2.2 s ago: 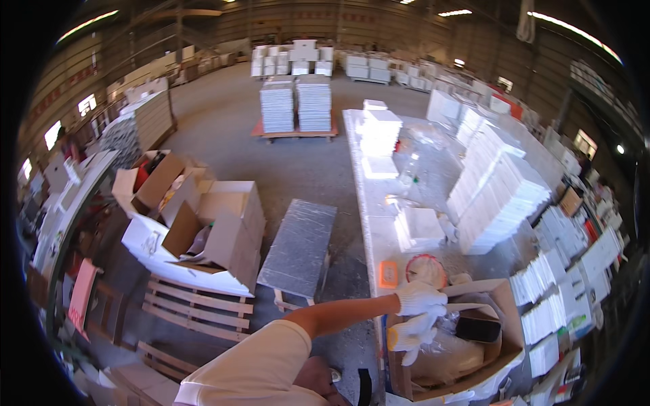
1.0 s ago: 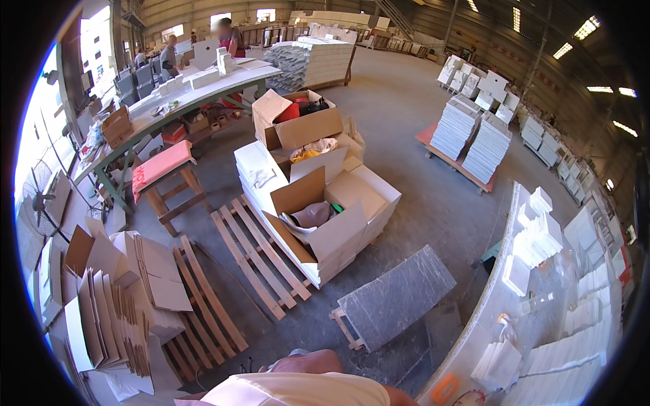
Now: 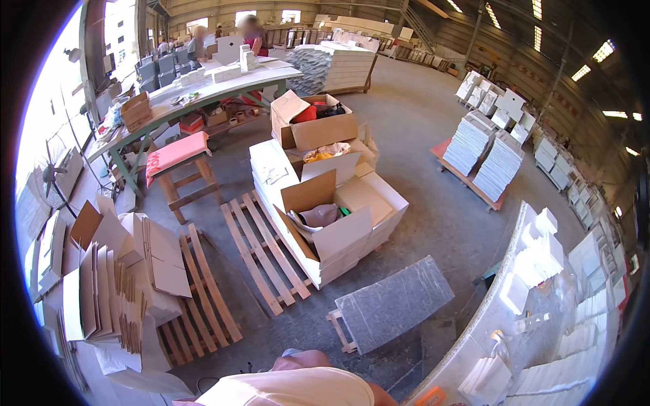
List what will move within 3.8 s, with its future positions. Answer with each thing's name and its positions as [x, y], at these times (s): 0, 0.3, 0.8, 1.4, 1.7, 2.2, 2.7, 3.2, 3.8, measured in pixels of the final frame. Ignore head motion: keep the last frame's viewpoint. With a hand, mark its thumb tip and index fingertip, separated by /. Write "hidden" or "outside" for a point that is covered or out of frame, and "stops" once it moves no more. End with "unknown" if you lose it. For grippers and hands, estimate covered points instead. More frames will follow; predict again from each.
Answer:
right hand: [473, 379]/[477, 381] [475, 380]/[479, 383] [482, 374]/[485, 380] outside outside unknown

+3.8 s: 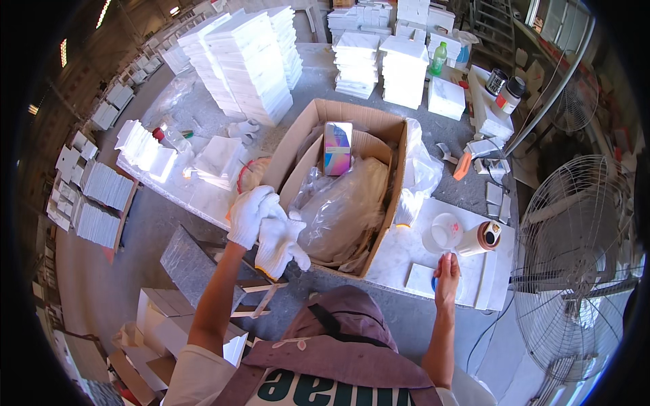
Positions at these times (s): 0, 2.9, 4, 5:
translucent plastic cup with red print: [443, 233] [510, 313] [440, 232] [438, 231]
right hand: [449, 252]/[440, 263] [523, 353]/[505, 341] [440, 246]/[430, 252] [432, 287]/[454, 272]

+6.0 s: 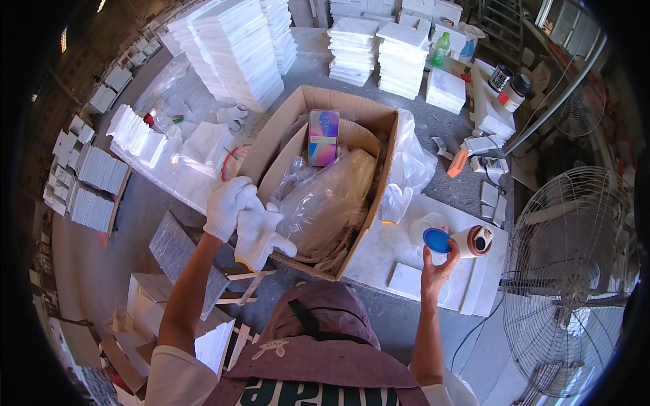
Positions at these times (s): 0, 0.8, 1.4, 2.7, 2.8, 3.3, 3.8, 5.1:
white work glove with yellow cuff: [259, 238] [259, 237] [259, 238] [263, 238] [265, 237] [254, 228] [172, 296] [209, 312]
left hand: [244, 193]/[247, 184] [245, 195]/[247, 185] [244, 194]/[246, 183] [254, 191]/[252, 186] [254, 191]/[251, 187] [214, 184]/[218, 177] [151, 284]/[156, 275] [179, 331]/[179, 320]
right hand: [427, 249]/[451, 240] [427, 238]/[449, 229] [426, 234]/[453, 226] [328, 304]/[320, 288] [313, 326]/[301, 311] [322, 336]/[316, 332] [238, 281]/[233, 276] [206, 289]/[206, 288]

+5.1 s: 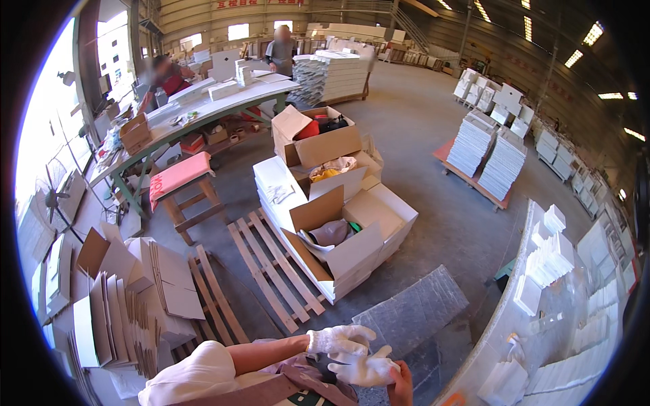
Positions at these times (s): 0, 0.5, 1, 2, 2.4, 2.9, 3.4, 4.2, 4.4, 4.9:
white work glove with yellow cuff: [368, 370] [368, 350] [381, 347] [356, 339] stops
left hand: [365, 348]/[374, 338] [352, 334]/[360, 319] [333, 315]/[334, 304] [356, 342]/[357, 341] [357, 344]/[356, 344] [357, 346]/[352, 342] [359, 351]/[349, 341] [351, 350]/[348, 342] stops
right hand: [389, 365]/[388, 358] [392, 344]/[390, 339] [399, 338]/[396, 335] [358, 343]/[359, 339] [357, 350]/[359, 343] [350, 352]/[356, 343] stops

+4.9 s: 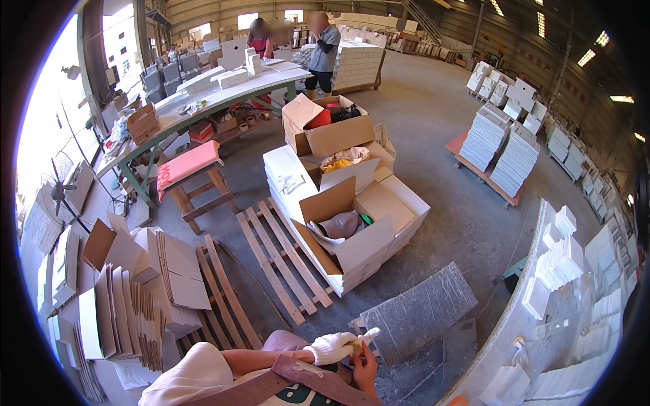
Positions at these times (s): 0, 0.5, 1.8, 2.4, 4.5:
white work glove with yellow cuff: [363, 339] [364, 343] [346, 344] [330, 344] [331, 345]
left hand: [354, 349]/[357, 342] [364, 351]/[356, 343] [343, 346]/[344, 339] [326, 348]/[327, 336] [329, 349]/[330, 340]
right hand: [355, 354]/[362, 341] [357, 355]/[362, 343] [377, 369]/[370, 371] [385, 360]/[373, 361] [409, 336]/[411, 332]

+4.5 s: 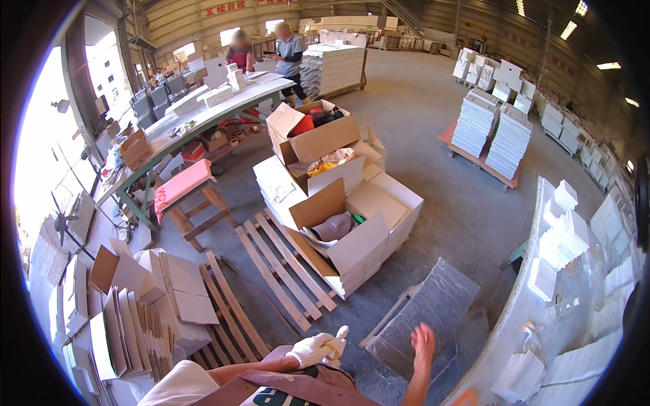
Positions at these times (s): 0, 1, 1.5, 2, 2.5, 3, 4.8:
white work glove with yellow cuff: [335, 345] [364, 335] [363, 353] [381, 351] [382, 360] [395, 331] [404, 290]
left hand: [332, 349]/[334, 341] [353, 348]/[354, 341] [364, 354]/[367, 346] [379, 361]/[379, 351] [383, 365]/[380, 359] [396, 351]/[410, 344] [391, 331]/[404, 333]
right hand: [417, 333]/[419, 328] outside/[263, 384] [357, 356]/[368, 344] [376, 363]/[382, 350] [384, 369]/[385, 363] [384, 358]/[381, 355] [390, 285]/[394, 271]

